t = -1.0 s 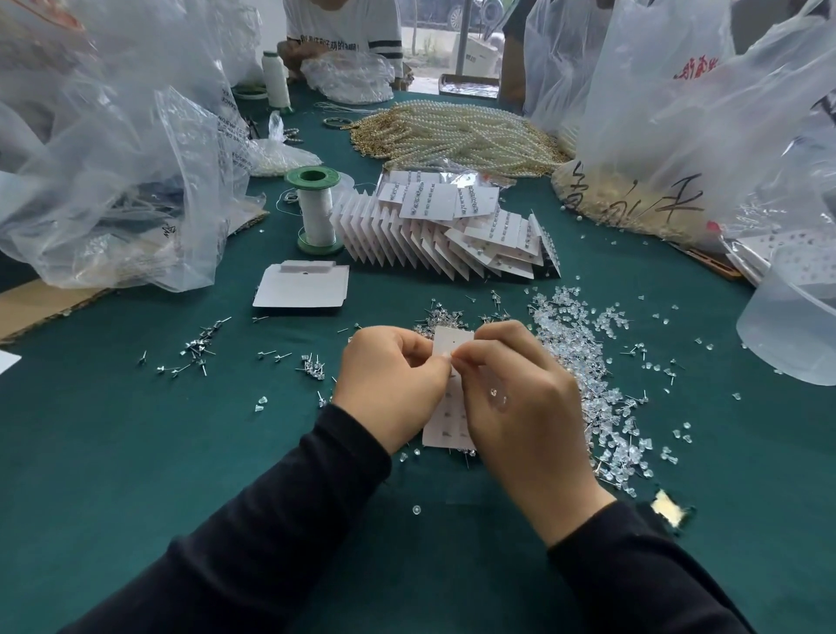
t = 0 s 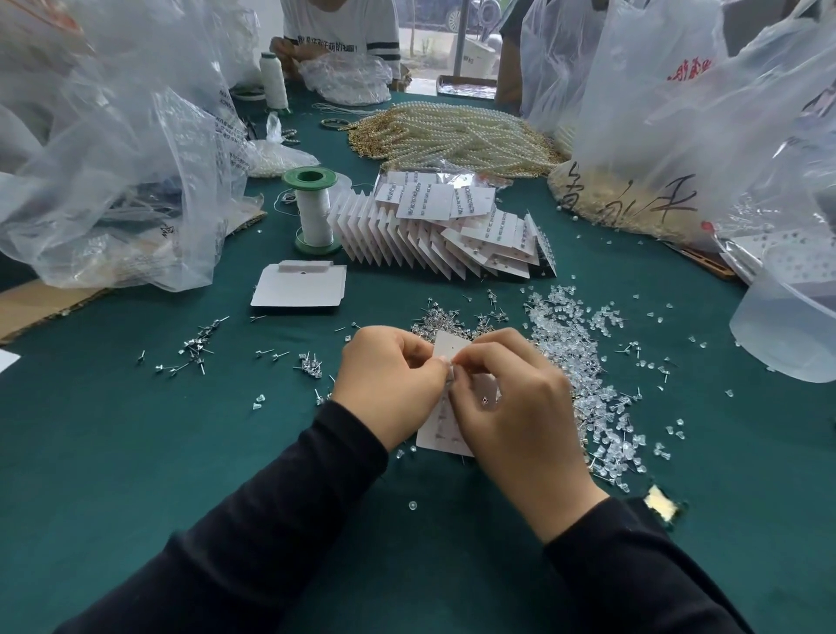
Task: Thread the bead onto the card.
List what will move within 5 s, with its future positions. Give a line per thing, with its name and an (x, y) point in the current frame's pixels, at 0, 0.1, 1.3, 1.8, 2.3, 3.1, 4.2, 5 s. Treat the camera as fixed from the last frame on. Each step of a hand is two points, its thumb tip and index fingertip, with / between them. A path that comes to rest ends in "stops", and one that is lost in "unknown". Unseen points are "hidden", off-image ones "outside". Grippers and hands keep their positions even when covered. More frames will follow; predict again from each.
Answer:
white earring display card: (453, 395) (452, 396) (485, 368) (444, 386) (446, 396) (477, 338) (464, 392) (468, 411)
silver bead stud: hidden hidden (312, 360) (463, 328) (464, 356) hidden hidden hidden
clear plastic earring back: hidden hidden hidden hidden hidden hidden (648, 379) (477, 357)
left hand: (443, 356)/(443, 376) (440, 357)/(442, 377) (312, 340)/(315, 343) (464, 317)/(467, 313) (469, 332)/(463, 332) (467, 320)/(481, 313) (442, 329)/(448, 364) (455, 340)/(455, 366)
right hand: (457, 366)/(457, 369) (455, 366)/(456, 372) (496, 343)/(492, 339) (468, 358)/(448, 343) (472, 357)/(444, 349) (475, 349)/(468, 328) (643, 379)/(645, 376) (483, 356)/(477, 355)

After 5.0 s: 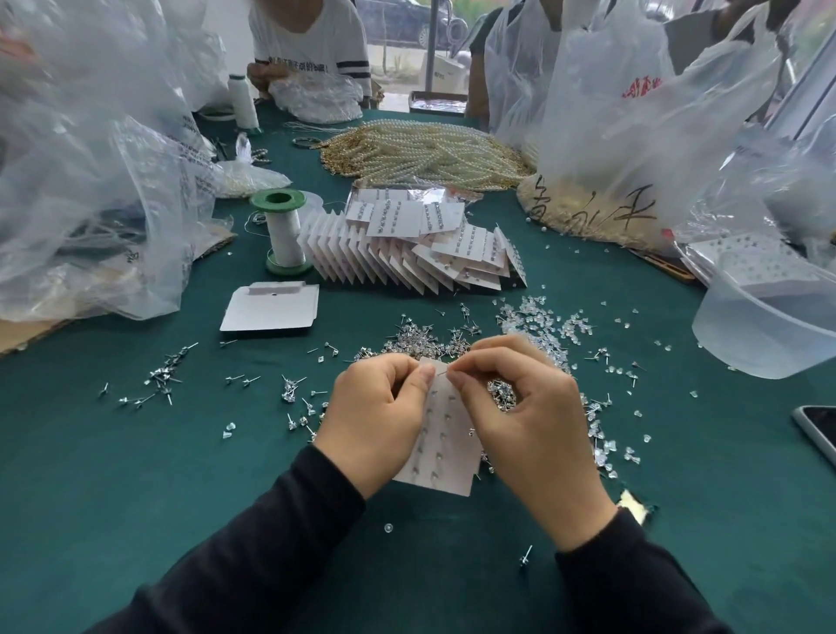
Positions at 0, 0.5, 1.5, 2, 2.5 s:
white earring display card: (441, 427) (440, 435) (433, 440) (450, 429) (496, 374)
left hand: (426, 357)/(428, 383) (431, 356)/(429, 389) (427, 354)/(416, 388) (443, 344)/(446, 394) (471, 411)/(473, 402)
right hand: (454, 373)/(446, 372) (448, 380)/(439, 377) (445, 385)/(439, 387) (458, 377)/(449, 375) (529, 340)/(528, 328)

